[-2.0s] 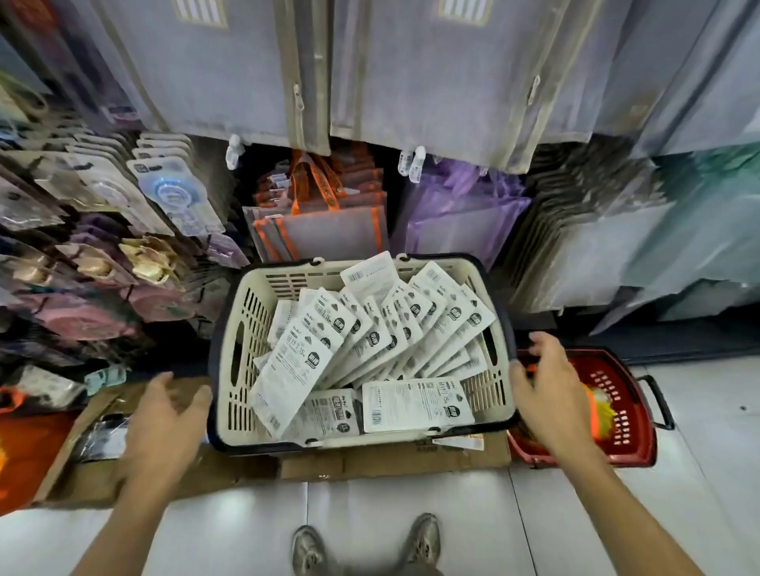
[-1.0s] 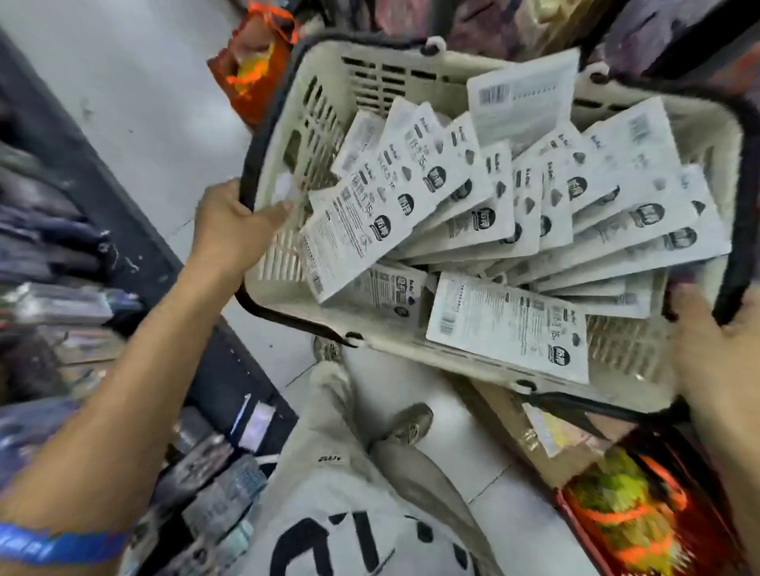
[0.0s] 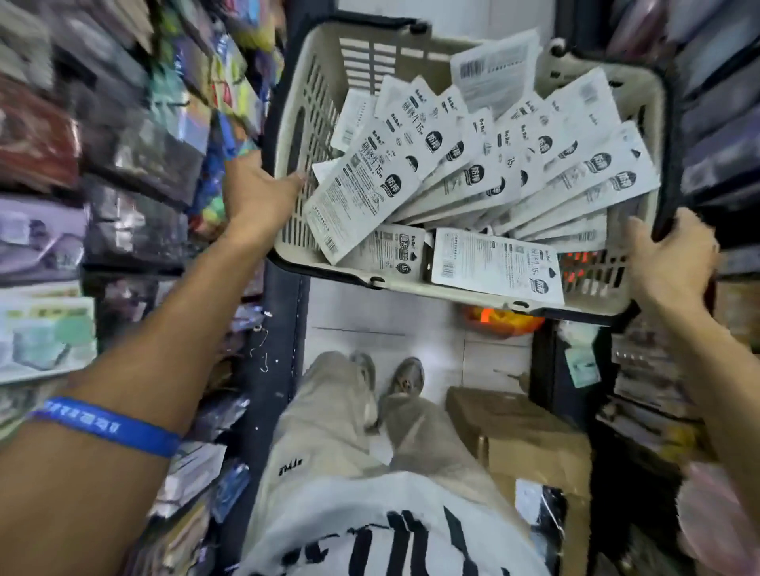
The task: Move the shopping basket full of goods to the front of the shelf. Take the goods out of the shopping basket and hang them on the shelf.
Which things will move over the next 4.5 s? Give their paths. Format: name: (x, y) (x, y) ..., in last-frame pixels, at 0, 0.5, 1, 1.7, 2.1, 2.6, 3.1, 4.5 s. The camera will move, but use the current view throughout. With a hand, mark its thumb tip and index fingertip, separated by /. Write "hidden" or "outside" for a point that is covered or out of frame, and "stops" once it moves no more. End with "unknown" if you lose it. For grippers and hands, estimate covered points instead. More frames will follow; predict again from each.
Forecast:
beige shopping basket with black rim: (469, 169) outside outside outside outside outside outside outside
left hand: (304, 174)/(294, 164) outside outside outside outside outside outside outside
right hand: (636, 219)/(646, 238) outside outside outside outside outside outside outside

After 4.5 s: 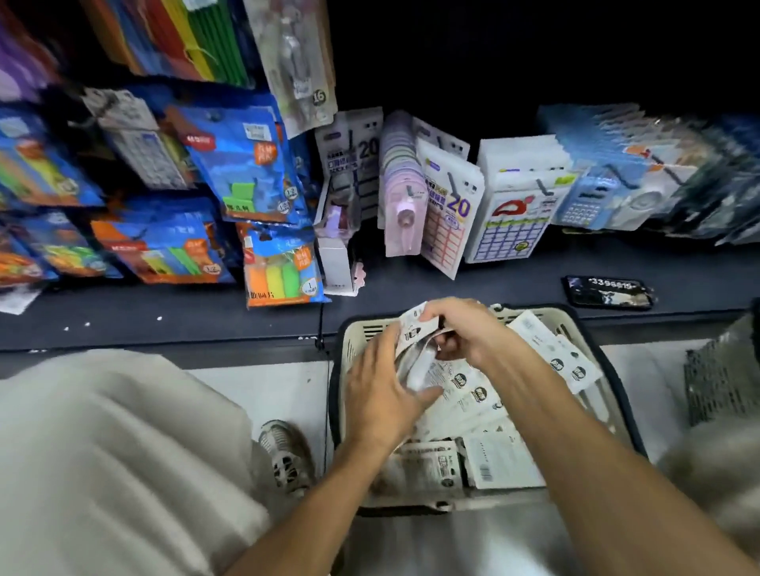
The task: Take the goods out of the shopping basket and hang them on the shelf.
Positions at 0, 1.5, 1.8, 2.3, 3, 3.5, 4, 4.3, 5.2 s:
bunch of white correction tape packs: (418, 344) (278, 125) (275, 139) (256, 96) (360, 80) (347, 48) stops
white correction tape pack: hidden hidden (323, 51) (334, 11) hidden hidden hidden hidden hidden
left hand: (438, 385)/(396, 319) (255, 67)/(244, 39) (269, 72)/(258, 45) (235, 39)/(216, 3) (293, 49)/outside (346, 163)/(325, 130) (410, 396)/(417, 365) (428, 437)/(416, 379) (420, 399)/(404, 374)
right hand: (419, 324)/(423, 326) (325, 42)/(341, 29) (320, 73)/(342, 59) (330, 82)/(366, 49) (378, 89)/(369, 54) (425, 285)/(415, 279) (461, 359)/(484, 359) (442, 379)/(449, 364) (427, 389)/(436, 363)

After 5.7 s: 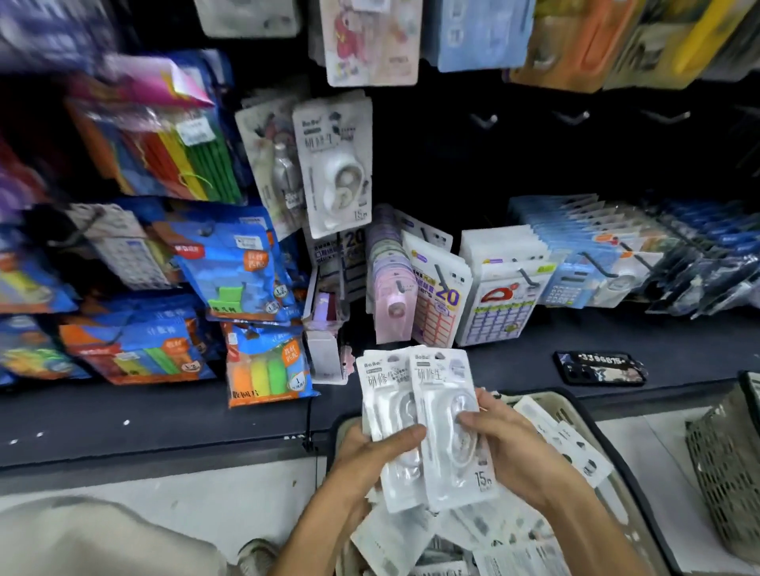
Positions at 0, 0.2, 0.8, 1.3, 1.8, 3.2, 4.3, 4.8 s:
bunch of white correction tape packs: (394, 428) (348, 343) (196, 195) (204, 207) (172, 187) (242, 214) (353, 216) (347, 161)
white correction tape pack: (454, 428) (425, 351) (346, 189) hidden hidden hidden hidden hidden
white correction tape pack: hidden hidden hidden (266, 192) (324, 186) hidden hidden hidden
white correction tape pack: hidden hidden hidden hidden hidden (346, 211) (319, 106) hidden
left hand: (430, 445)/(420, 420) (388, 367)/(364, 326) (222, 233)/(212, 186) (241, 194)/(250, 182) (197, 201)/(170, 158) (204, 196)/(213, 176) (279, 164)/(262, 106) (277, 173)/(269, 110)
right hand: (448, 424)/(438, 399) (431, 379)/(428, 324) (351, 184)/(372, 156) (261, 220)/(294, 179) (343, 206)/(345, 135) (398, 200)/(379, 187) (356, 218)/(363, 166) (355, 173)/(363, 139)

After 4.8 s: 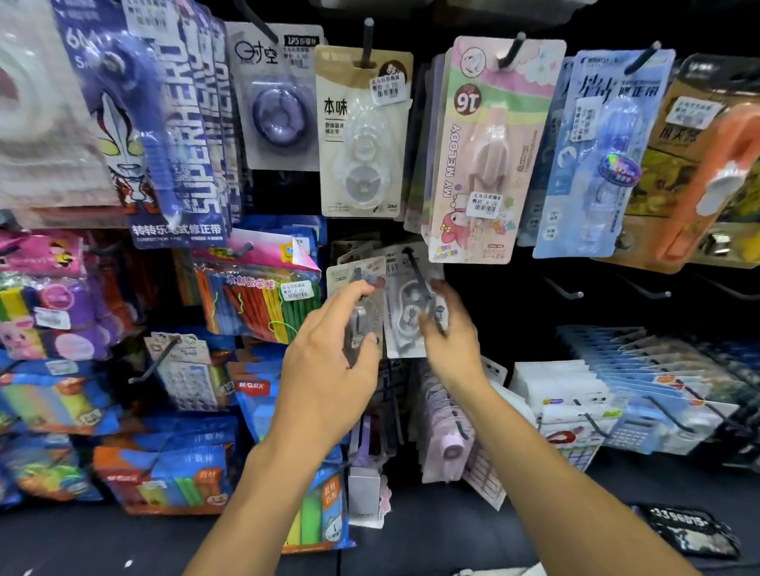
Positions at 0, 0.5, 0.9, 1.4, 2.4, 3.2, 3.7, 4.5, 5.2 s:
bunch of white correction tape packs: hidden hidden hidden outside outside outside outside (283, 377) (309, 371)
white correction tape pack: hidden hidden hidden hidden outside outside outside (450, 408) (435, 397)
left hand: (370, 333)/(372, 279) outside/(496, 553) outside outside outside outside outside (296, 406)/(284, 340) (333, 384)/(322, 339)
right hand: (424, 315)/(432, 283) outside outside outside outside outside outside (464, 375)/(477, 348) (446, 381)/(440, 365)

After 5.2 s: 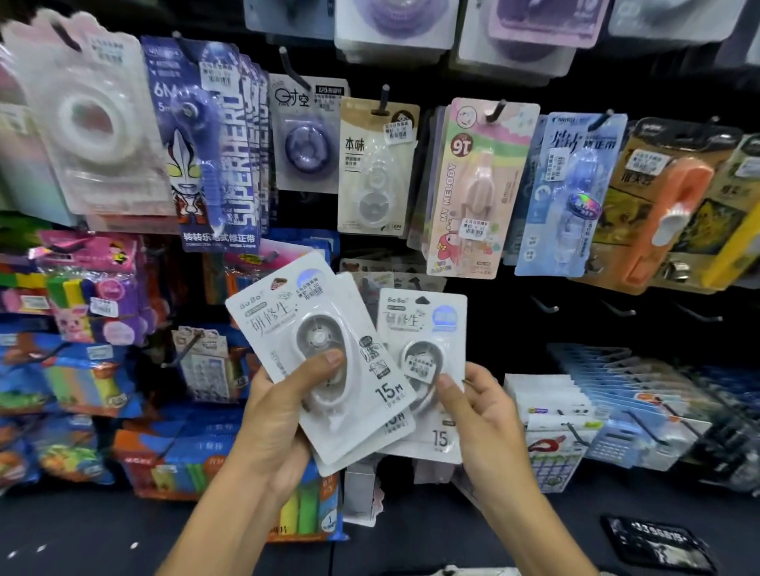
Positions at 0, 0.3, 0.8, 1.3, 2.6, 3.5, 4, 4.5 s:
bunch of white correction tape packs: (323, 359) (327, 354) (358, 431) (321, 389) (428, 362) (411, 318) (417, 374) (417, 374)
white correction tape pack: (423, 372) (435, 357) (426, 299) (426, 299) hidden hidden hidden hidden
white correction tape pack: hidden hidden (383, 365) (435, 378) (420, 284) hidden hidden hidden
left hand: (342, 369)/(334, 334) (351, 364)/(341, 329) (397, 379)/(381, 351) (342, 375)/(330, 344) (394, 326)/(381, 297) (395, 376)/(378, 315) outside outside
right hand: (437, 376)/(433, 362) (458, 356)/(454, 344) (400, 379)/(405, 363) (442, 382)/(453, 371) (433, 373)/(450, 342) (426, 407)/(409, 363) outside outside

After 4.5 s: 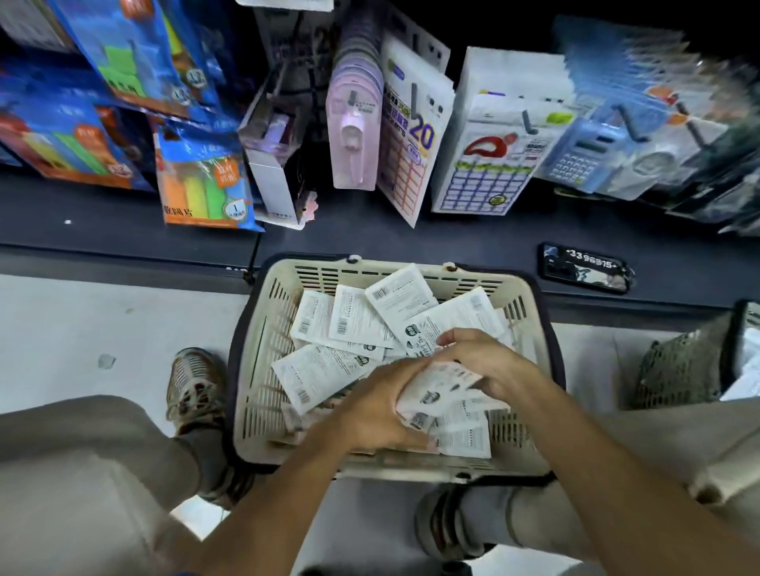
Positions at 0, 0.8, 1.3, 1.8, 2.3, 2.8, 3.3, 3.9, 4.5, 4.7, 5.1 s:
bunch of white correction tape packs: (437, 394) (377, 346) (333, 341) (364, 369) (340, 361) (308, 360) (326, 370) (328, 357) (259, 274) (219, 248) outside
white correction tape pack: hidden hidden hidden hidden (418, 368) (423, 354) (354, 342) hidden hidden hidden hidden
white correction tape pack: hidden hidden hidden hidden hidden (402, 322) (402, 322) (383, 325) (363, 321) (342, 271) outside
left hand: (432, 428)/(427, 372) (388, 344)/(378, 322) (354, 343)/(333, 319) (376, 340)/(373, 341) (368, 359)/(332, 328) (331, 346)/(309, 329) (333, 324)/(350, 343) (349, 349)/(318, 326) (278, 269)/(269, 242) (239, 237)/(234, 195) outside
right hand: (432, 358)/(433, 349) (416, 324)/(406, 319) (401, 372)/(403, 381) (409, 322)/(406, 329) (436, 343)/(425, 325) (450, 344)/(453, 344) (360, 376)/(359, 392) (388, 340)/(400, 313) (397, 343)/(396, 336) (391, 294)/(383, 281) outside

